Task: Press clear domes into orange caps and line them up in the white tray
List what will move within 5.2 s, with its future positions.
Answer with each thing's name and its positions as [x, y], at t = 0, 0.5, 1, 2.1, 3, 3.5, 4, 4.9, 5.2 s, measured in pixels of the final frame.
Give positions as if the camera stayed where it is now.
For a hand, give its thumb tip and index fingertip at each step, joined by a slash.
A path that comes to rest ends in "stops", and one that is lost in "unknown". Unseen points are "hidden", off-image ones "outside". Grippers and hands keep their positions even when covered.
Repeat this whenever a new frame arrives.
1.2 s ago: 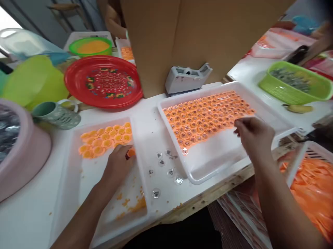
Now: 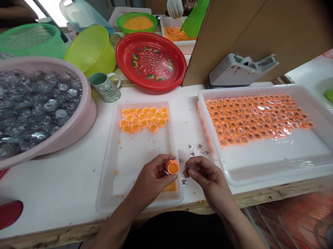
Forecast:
orange cap: [173, 167] [174, 168] [178, 170] [180, 175] [196, 157] [309, 135] [310, 125] stops
orange cap: hidden hidden hidden hidden hidden hidden [168, 146] [164, 162] [169, 163]
clear dome: [186, 171] [184, 170] [180, 168] [180, 177] [200, 159] [330, 133] hidden hidden hidden
left hand: [177, 175]/[177, 161] [178, 175]/[178, 161] [179, 177]/[183, 160] [179, 177]/[187, 167] [177, 148]/[178, 146] unknown
right hand: [187, 169]/[187, 164] [187, 168]/[188, 164] [180, 171]/[182, 167] [187, 176]/[188, 172] [205, 159]/[206, 155] outside unknown

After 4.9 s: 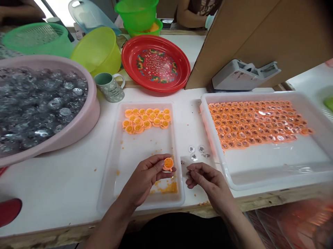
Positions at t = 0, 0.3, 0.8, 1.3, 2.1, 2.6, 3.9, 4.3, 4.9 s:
orange cap: [168, 164] [173, 165] [174, 166] [177, 178] [178, 172] [182, 175] [186, 170] [261, 140] hidden
clear dome: [189, 172] [185, 173] [187, 174] [180, 178] [179, 177] [182, 180] [186, 175] [261, 139] hidden
left hand: [166, 160]/[172, 157] [172, 161]/[177, 160] [173, 163]/[177, 160] [179, 170]/[183, 175] [186, 180]/[188, 172] [184, 180]/[189, 167] [190, 174]/[191, 171] [171, 126]/[171, 126] unknown
right hand: [191, 171]/[188, 170] [188, 174]/[185, 168] [191, 172]/[191, 170] [184, 176]/[178, 171] [184, 177]/[183, 176] [186, 178]/[188, 180] [190, 174]/[187, 171] [268, 142]/[266, 142] unknown

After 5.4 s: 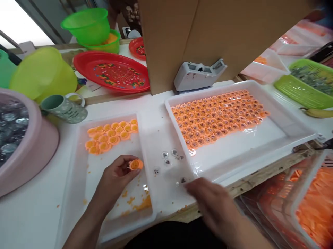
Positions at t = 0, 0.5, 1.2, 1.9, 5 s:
orange cap: [136, 165] [125, 191] [136, 191] [141, 194] hidden
clear dome: hidden [167, 168] [149, 191] [144, 191] hidden
left hand: [142, 167]/[138, 159] [130, 197]/[129, 188] [139, 197]/[142, 187] [144, 198]/[147, 184] [131, 150]/[130, 150]
right hand: [204, 186]/[191, 181] [168, 169]/[167, 167] [149, 192]/[155, 188] [143, 196]/[147, 189] [217, 167]/[211, 163]

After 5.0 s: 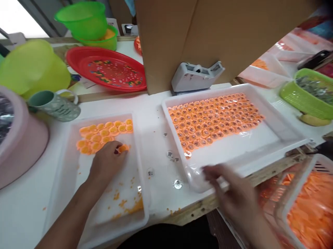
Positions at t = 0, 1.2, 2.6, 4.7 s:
orange cap: [123, 148] [124, 190] [124, 197] hidden
clear dome: hidden [147, 196] [125, 193] hidden
left hand: [125, 151]/[125, 151] [130, 195]/[131, 181] [124, 205]/[125, 190] [118, 139]/[121, 140]
right hand: [212, 171]/[206, 167] [145, 193]/[149, 189] [130, 201]/[130, 194] [238, 144]/[239, 140]

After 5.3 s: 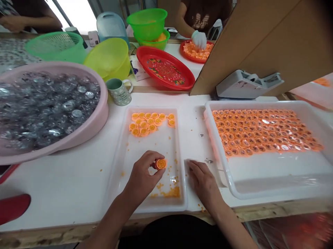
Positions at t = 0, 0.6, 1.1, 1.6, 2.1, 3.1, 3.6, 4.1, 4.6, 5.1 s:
orange cap: [161, 164] [179, 174] [182, 172] [181, 170] [178, 171] [160, 178] [158, 177] [157, 176] [163, 173] [164, 174]
clear dome: hidden [196, 172] [193, 176] [193, 176] [189, 183] [180, 181] [175, 181] [174, 182] [175, 185] [175, 182]
left hand: [161, 167]/[165, 161] [181, 179]/[185, 173] [184, 178]/[188, 170] [185, 175]/[186, 168] [183, 177]/[185, 175] [167, 183]/[166, 180] [163, 182]/[162, 178] [164, 183]/[162, 174] [163, 174]/[164, 163] [166, 174]/[167, 169]
right hand: [194, 171]/[187, 163] [200, 174]/[196, 169] [196, 174]/[194, 170] [193, 174]/[195, 174] [191, 180]/[181, 175] [177, 186]/[164, 175] [179, 183]/[167, 167] [176, 182]/[170, 173] [178, 181]/[176, 182] [178, 180]/[177, 178]

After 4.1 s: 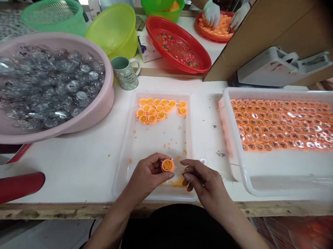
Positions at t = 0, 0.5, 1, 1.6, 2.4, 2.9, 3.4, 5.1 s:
orange cap: [168, 165] [174, 163] [176, 164] [179, 164] [188, 173] [190, 173] [188, 166] hidden
orange cap: [183, 111] [183, 111] [183, 111] [183, 111] [183, 111] [183, 111] [183, 111] [179, 127]
clear dome: [185, 172] [187, 177] [188, 173] [188, 169] [189, 178] [191, 177] [188, 172] hidden
left hand: [175, 173]/[173, 164] [174, 163]/[175, 152] [178, 164]/[178, 159] [177, 159]/[180, 157] [189, 178]/[197, 168] [188, 176]/[194, 164] [189, 171]/[191, 163] [187, 129]/[187, 130]
right hand: [188, 173]/[181, 164] [191, 172]/[188, 173] [191, 171]/[191, 170] [191, 169]/[191, 168] [194, 177]/[195, 177] [197, 179]/[195, 180] [192, 173]/[189, 165] outside

